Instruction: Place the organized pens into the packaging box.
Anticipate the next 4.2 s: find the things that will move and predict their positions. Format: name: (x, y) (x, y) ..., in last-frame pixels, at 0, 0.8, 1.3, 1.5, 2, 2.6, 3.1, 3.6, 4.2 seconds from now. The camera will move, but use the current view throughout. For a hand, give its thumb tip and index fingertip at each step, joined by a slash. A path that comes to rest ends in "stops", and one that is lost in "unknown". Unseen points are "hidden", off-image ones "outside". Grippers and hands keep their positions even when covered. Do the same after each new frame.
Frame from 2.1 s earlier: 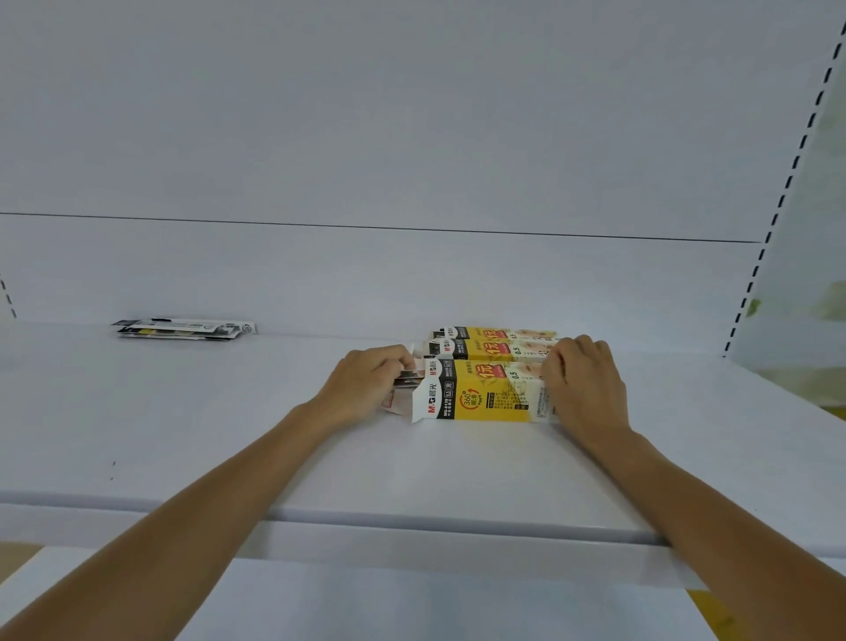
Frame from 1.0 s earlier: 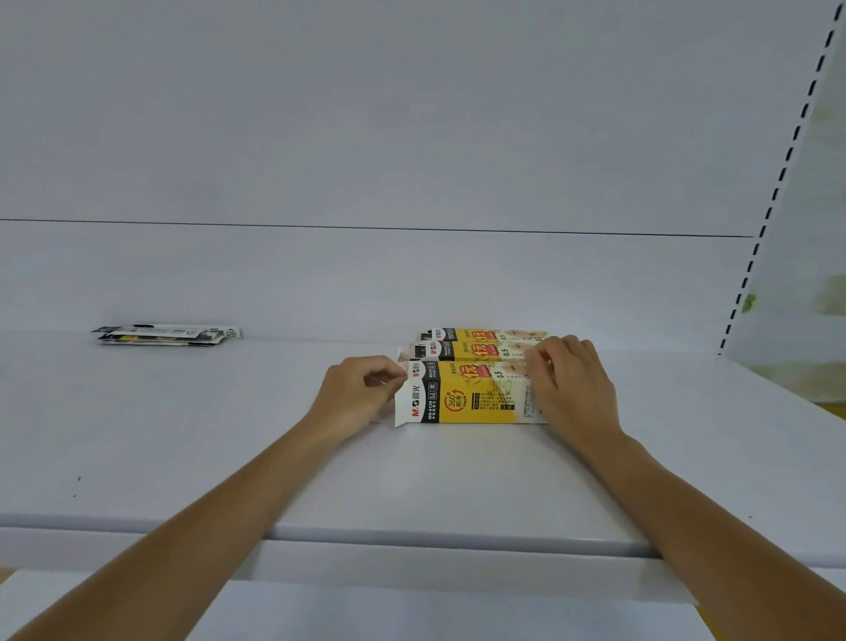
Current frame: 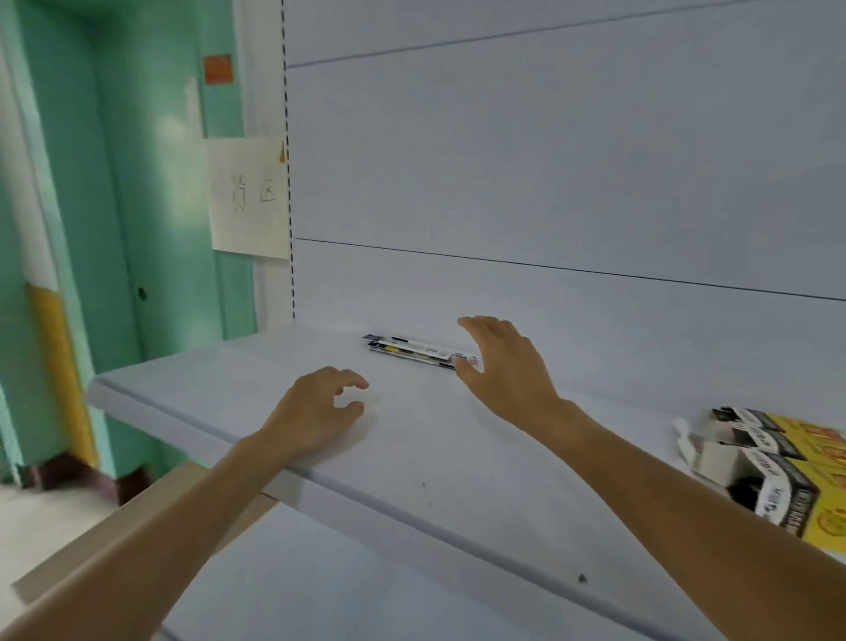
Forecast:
bunch of packaged pen refills: (416, 353) (391, 355) (396, 374) (398, 376) (390, 368) (378, 379) (401, 379) (444, 372) (650, 439)
left hand: (360, 400)/(369, 385) (339, 357)/(351, 351) (347, 348)/(365, 335) (352, 350)/(363, 354) (350, 349)/(358, 315) (350, 372)/(362, 351) (367, 366)/(367, 364) (422, 369)/(410, 369) (637, 422)/(587, 433)
right hand: (459, 350)/(459, 312) (421, 358)/(420, 367) (430, 357)/(422, 356) (422, 368)/(423, 367) (428, 353)/(418, 363) (373, 381)/(390, 379) (412, 384)/(412, 385) (477, 350)/(467, 348) outside

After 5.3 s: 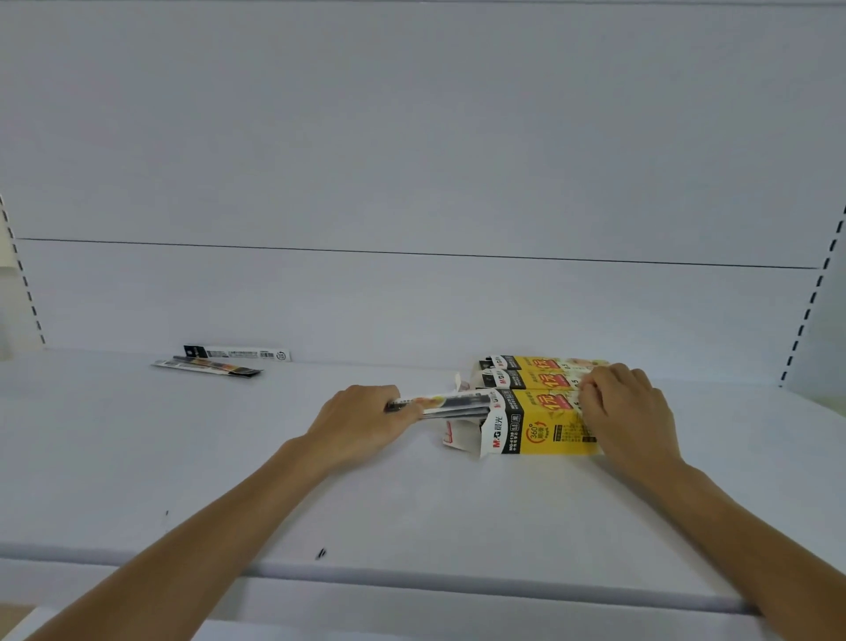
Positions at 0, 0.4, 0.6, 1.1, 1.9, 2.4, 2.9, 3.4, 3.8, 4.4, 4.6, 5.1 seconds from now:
yellow and white pen refill box: (555, 422) (551, 423) (552, 424) (552, 422) (540, 419) (536, 418) (551, 411) stops
bunch of packaged pen refills: (443, 404) (451, 409) (467, 406) (446, 424) (471, 425) hidden hidden hidden hidden hidden hidden hidden
bunch of packaged pen refills: (218, 363) (218, 363) (218, 363) (218, 363) (218, 363) (218, 363) (218, 363) (211, 366) (217, 375) (206, 392) (205, 393) (184, 372)
left hand: (421, 401)/(382, 417) (436, 400)/(399, 418) (446, 396)/(445, 414) (423, 416)/(430, 407) (473, 417)/(470, 415) (464, 413)/(478, 423) (191, 427)/(201, 432) (97, 381)/(109, 379) (144, 370)/(173, 361) (122, 378)/(145, 375) (126, 374)/(130, 382) (127, 367)/(136, 370)
right hand: (589, 385)/(594, 393) (587, 379)/(591, 395) (590, 385)/(596, 397) (589, 385)/(591, 395) (592, 389)/(590, 403) (584, 380)/(575, 376) (303, 352)/(302, 319) (226, 366)/(236, 358) (194, 362)/(202, 369) (240, 368)/(241, 368) (238, 360)/(234, 356) (237, 328)/(239, 333)

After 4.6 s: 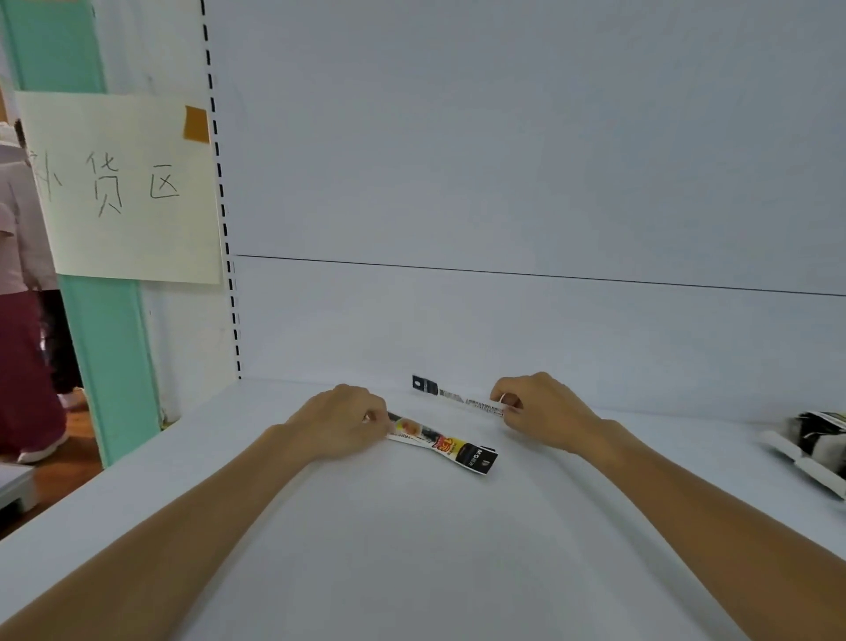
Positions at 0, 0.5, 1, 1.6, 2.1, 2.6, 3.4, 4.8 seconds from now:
bunch of packaged pen refills: (440, 437) (419, 412) (399, 378) (396, 414) (373, 383) (418, 437) (428, 446) (637, 444)
left hand: (390, 419)/(385, 427) (390, 411)/(389, 414) (426, 413)/(425, 412) (372, 406)/(373, 399) (345, 383)/(330, 392) (385, 410)/(381, 435) (410, 455)/(401, 438) (611, 445)/(599, 449)
right hand: (510, 406)/(493, 398) (521, 369)/(514, 374) (410, 400)/(427, 408) (408, 424)/(403, 403) (477, 410)/(461, 404) (460, 388)/(448, 401) (446, 454)/(449, 449) (640, 459)/(631, 424)

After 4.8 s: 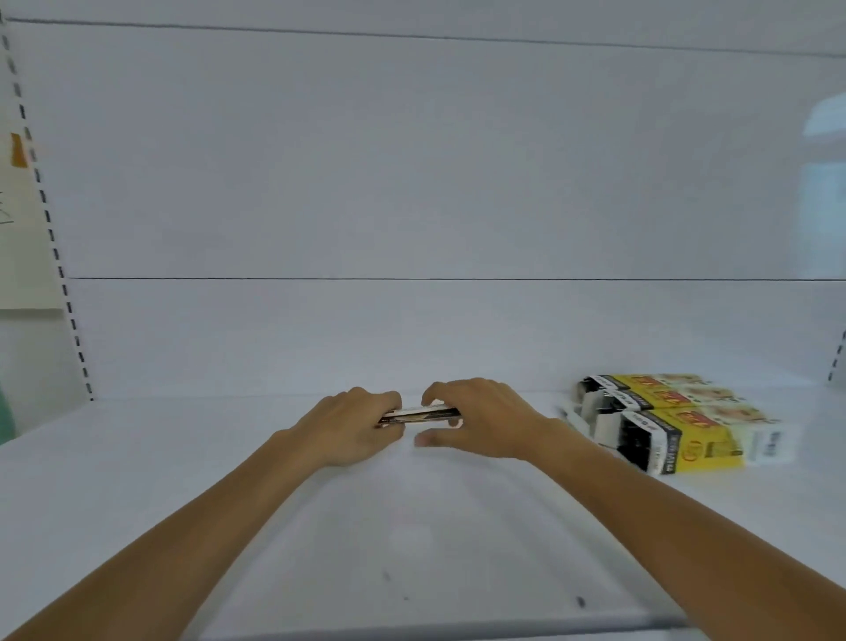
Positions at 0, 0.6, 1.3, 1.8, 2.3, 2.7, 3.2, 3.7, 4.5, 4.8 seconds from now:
yellow and white pen refill box: (707, 440) (707, 440) (665, 438) (665, 438) (665, 439) (663, 438) (668, 436) (669, 436) (689, 435) (714, 442)
bunch of packaged pen refills: (418, 415) (604, 420) (585, 431) (604, 433) (602, 431) (606, 431) hidden hidden hidden hidden
left hand: (399, 419)/(388, 423) (598, 422)/(563, 438) (565, 414)/(540, 436) (596, 427)/(552, 435) (608, 428)/(564, 445) (607, 404)/(578, 400) (637, 414)/(612, 404) (632, 418)/(629, 410) (657, 476)/(667, 487) (682, 467)/(674, 486)
right hand: (413, 426)/(421, 399) (705, 359)/(692, 375) (742, 399)/(731, 409) (739, 399)/(730, 407) (741, 399)/(729, 406) (740, 400)/(730, 407) (740, 400)/(731, 406) (742, 397)/(733, 404) (694, 427)/(681, 411) (698, 466)/(686, 414)

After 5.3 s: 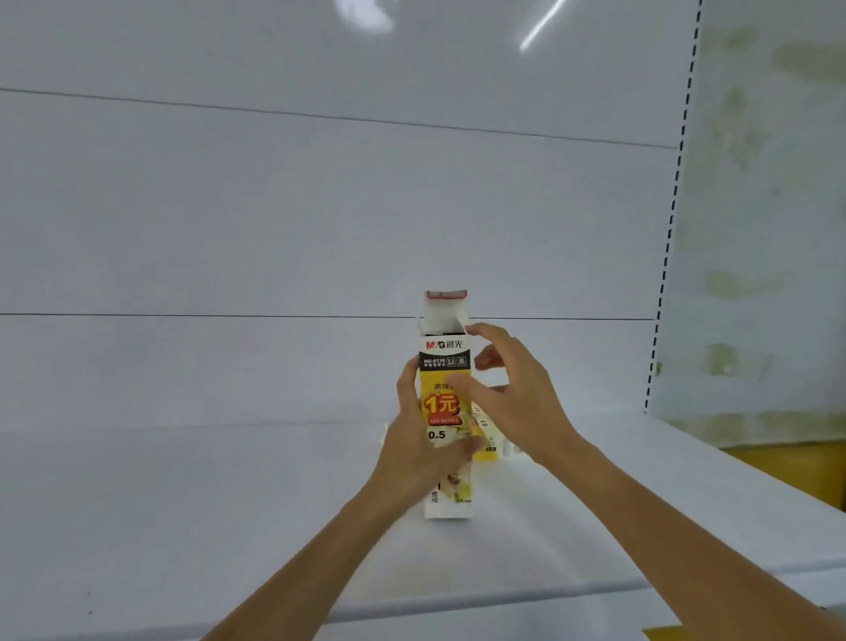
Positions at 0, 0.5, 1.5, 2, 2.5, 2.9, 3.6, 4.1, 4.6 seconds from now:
yellow and white pen refill box: (447, 423) (509, 423) (514, 430) (513, 429) (516, 425) (517, 430) (440, 433) (450, 471) (517, 430)
yellow and white pen refill box: (486, 443) (486, 443) (486, 443) (486, 443) (486, 443) (486, 443) (467, 438) (470, 374) (435, 411)
left hand: (484, 439)/(429, 350) (488, 420)/(469, 341) (492, 482)/(483, 442) (490, 485)/(481, 445) (488, 483)/(485, 453) (490, 484)/(485, 453) (396, 405)/(332, 405) (411, 459)/(350, 466) (464, 419)/(438, 383)
right hand: (444, 374)/(462, 324) (491, 348)/(478, 344) (475, 322)/(461, 314) (465, 334)/(465, 320) (488, 335)/(463, 334) (481, 352)/(463, 346) (492, 432)/(488, 396) (469, 412)/(492, 385) (439, 443)/(452, 420)

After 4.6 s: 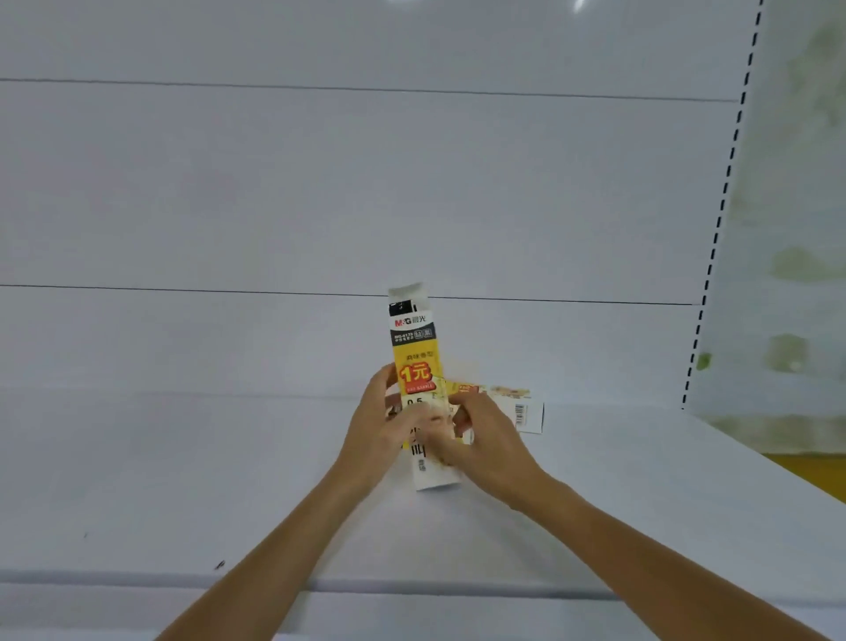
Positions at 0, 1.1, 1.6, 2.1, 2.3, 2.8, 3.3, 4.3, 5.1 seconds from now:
yellow and white pen refill box: (423, 394) (439, 417) stops
left hand: (440, 404)/(420, 366) (458, 449)/(446, 412) (456, 449)/(445, 411) (459, 449)/(448, 411) (458, 450)/(448, 413) (456, 381)/(423, 317) (453, 403)/(415, 337) (445, 434)/(439, 413) (441, 432)/(438, 413)
right hand: (414, 427)/(436, 404) (409, 351)/(427, 351) (423, 350)/(427, 325) (423, 346)/(443, 348) (433, 347)/(436, 336) (468, 307)/(444, 297) (452, 314)/(439, 310) (429, 341)/(430, 328) (438, 327)/(428, 326)

